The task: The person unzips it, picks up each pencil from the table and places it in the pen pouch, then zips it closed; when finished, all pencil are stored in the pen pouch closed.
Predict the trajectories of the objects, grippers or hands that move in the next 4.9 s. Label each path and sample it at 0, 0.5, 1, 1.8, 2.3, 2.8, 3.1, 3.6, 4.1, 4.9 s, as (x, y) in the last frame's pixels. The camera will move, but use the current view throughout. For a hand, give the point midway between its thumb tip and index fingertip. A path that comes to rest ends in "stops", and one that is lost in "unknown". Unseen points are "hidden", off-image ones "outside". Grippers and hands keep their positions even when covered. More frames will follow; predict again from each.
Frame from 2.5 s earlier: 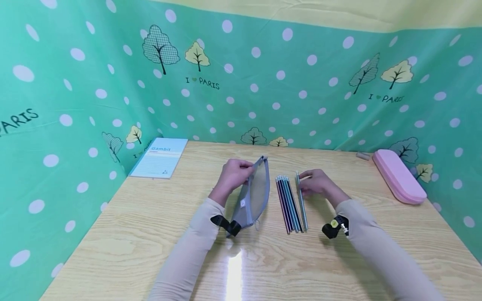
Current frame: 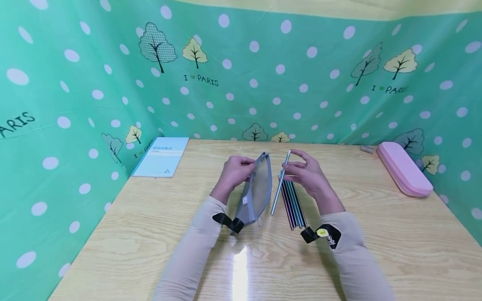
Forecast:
teal striped pencil: (281, 182) (271, 180) (267, 182) (263, 183) hidden hidden hidden hidden hidden hidden
right hand: (287, 158) (277, 156) (274, 157) (269, 161) (278, 155) (295, 160) (296, 172) (293, 177) (293, 180) (292, 183)

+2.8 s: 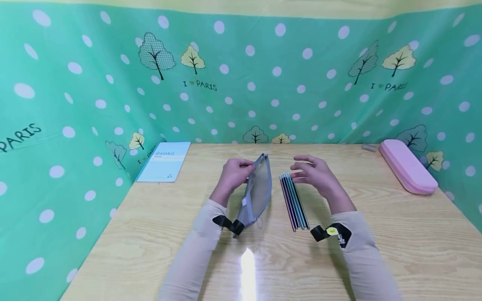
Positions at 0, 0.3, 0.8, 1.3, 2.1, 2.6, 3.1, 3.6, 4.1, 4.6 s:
black striped pencil: (300, 201) (300, 201) (300, 201) (300, 201) (300, 201) (302, 200) (301, 198) (296, 198) (296, 191) (289, 187)
right hand: (294, 161) (296, 172) (293, 178) (293, 181) (293, 184) (297, 179) (301, 174) (297, 175) (298, 168) (292, 165)

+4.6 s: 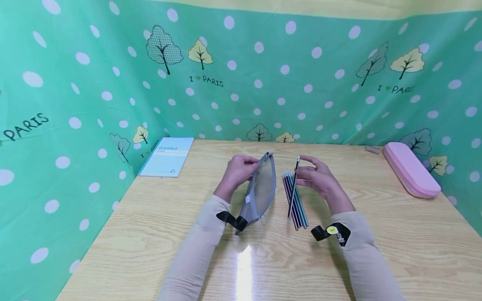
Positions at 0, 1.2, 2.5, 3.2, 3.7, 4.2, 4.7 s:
black striped pencil: (294, 186) (273, 181) (267, 182) (265, 181) (261, 181) hidden hidden
right hand: (297, 165) (279, 158) (273, 158) (270, 160) (270, 160) (285, 162) (293, 174)

